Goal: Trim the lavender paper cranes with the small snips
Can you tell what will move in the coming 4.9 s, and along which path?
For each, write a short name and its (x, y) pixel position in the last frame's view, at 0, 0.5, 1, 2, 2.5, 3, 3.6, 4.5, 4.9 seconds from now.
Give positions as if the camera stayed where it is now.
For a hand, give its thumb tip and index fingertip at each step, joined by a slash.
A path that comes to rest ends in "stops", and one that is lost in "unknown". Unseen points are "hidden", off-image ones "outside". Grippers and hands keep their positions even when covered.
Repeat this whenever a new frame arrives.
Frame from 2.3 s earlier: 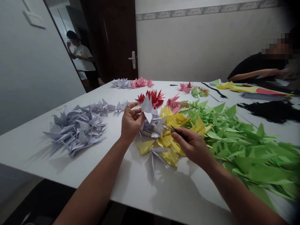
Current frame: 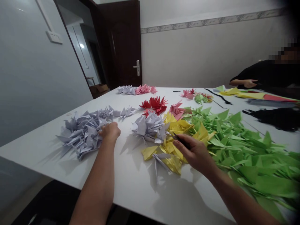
small black snips: (178, 138) (176, 139) (175, 141) (178, 143) stops
lavender paper crane: (103, 129) (124, 114) (157, 128) (167, 137) stops
left hand: (119, 130)/(119, 128) (126, 113)/(125, 109) (153, 122)/(158, 121) (166, 135)/(170, 132) (167, 135)/(171, 132) (168, 136)/(172, 133) (168, 137)/(171, 134) (168, 136)/(169, 136) (168, 136)/(170, 136)

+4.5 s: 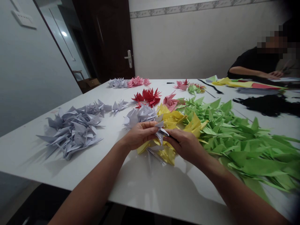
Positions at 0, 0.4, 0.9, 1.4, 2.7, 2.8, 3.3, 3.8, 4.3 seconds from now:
small black snips: (170, 136) (170, 136) (170, 132) (170, 133) (167, 138) (165, 144) (135, 149) (177, 125) (177, 129)
lavender paper crane: (160, 131) (160, 131) (157, 127) (155, 121) (118, 165) (118, 165) (123, 149) (117, 136) (117, 136)
lavender paper crane: hidden hidden hidden hidden (68, 146) (72, 146) (84, 126) (160, 123) (162, 124)
left hand: (160, 128)/(162, 128) (160, 128)/(162, 128) (155, 121)/(155, 121) (155, 122)/(153, 122) (78, 151)/(75, 144) (78, 155)/(78, 147) (87, 135)/(89, 133) (152, 129)/(159, 127) (153, 133)/(160, 134)
right hand: (164, 136)/(161, 136) (164, 136)/(161, 137) (166, 136)/(163, 134) (165, 135)/(164, 137) (164, 142)/(163, 136) (158, 150)/(157, 144) (126, 150)/(126, 145) (168, 126)/(169, 120) (169, 128)/(169, 132)

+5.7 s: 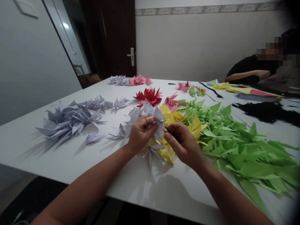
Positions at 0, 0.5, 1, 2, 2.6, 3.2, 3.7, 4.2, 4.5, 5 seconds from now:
lavender paper crane: (158, 124) (162, 122) (161, 123) (157, 122) (155, 122) (161, 123) (161, 124) (150, 111) (157, 117) (155, 117)
left hand: (158, 125)/(158, 121) (157, 129)/(162, 124) (159, 126)/(159, 125) (156, 120)/(154, 122) (150, 119)/(152, 112) (159, 129)/(165, 120) (155, 131)/(164, 120) (151, 118)/(150, 112) (157, 125)/(156, 117) (160, 125)/(158, 119)
right hand: (166, 134)/(167, 131) (164, 131)/(166, 135) (165, 130)/(166, 132) (164, 132)/(165, 133) (168, 128)/(168, 128) (164, 133)/(163, 130) (167, 130)/(166, 128) (168, 128)/(168, 127) (164, 131)/(164, 133) (164, 133)/(163, 133)

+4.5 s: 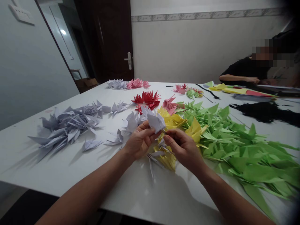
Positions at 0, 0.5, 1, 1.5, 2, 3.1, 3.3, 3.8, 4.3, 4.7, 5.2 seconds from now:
small black snips: (171, 134) (169, 136) (170, 135) (177, 131) (179, 131) (179, 135) (184, 133) (185, 131) (181, 135) stops
lavender paper crane: (156, 121) (154, 122) (153, 120) (152, 127) (147, 131) (147, 131) hidden hidden hidden hidden hidden
lavender paper crane: hidden hidden hidden hidden hidden (106, 120) (149, 114) (163, 129) (160, 126) (163, 125) (170, 129)
left hand: (156, 130)/(155, 121) (159, 130)/(157, 124) (157, 127)/(154, 121) (152, 128)/(148, 112) (116, 109)/(114, 104) (113, 117)/(110, 109) (153, 111)/(150, 101) (164, 125)/(157, 107) (162, 123)/(159, 113) (159, 123)/(162, 113) (166, 128)/(173, 122)
right hand: (164, 137)/(164, 138) (164, 139)/(162, 138) (165, 137)/(164, 137) (171, 131)/(172, 129) (173, 134)/(175, 128) (172, 137)/(175, 131) (176, 134)/(178, 128) (178, 132)/(180, 125) (175, 135)/(174, 128) (174, 135)/(173, 128) (171, 135)/(171, 136)

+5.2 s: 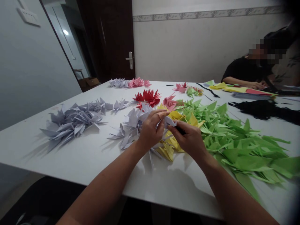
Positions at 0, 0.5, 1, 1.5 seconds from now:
small black snips: (178, 129) (177, 129) (180, 122) (174, 126)
lavender paper crane: (168, 121) (167, 121) (150, 112) (157, 117)
left hand: (164, 120)/(170, 115) (163, 120)/(170, 115) (154, 114)/(154, 103) (161, 117)/(159, 106)
right hand: (169, 127)/(169, 128) (169, 127)/(173, 134) (174, 126)/(174, 120) (169, 127)/(168, 123)

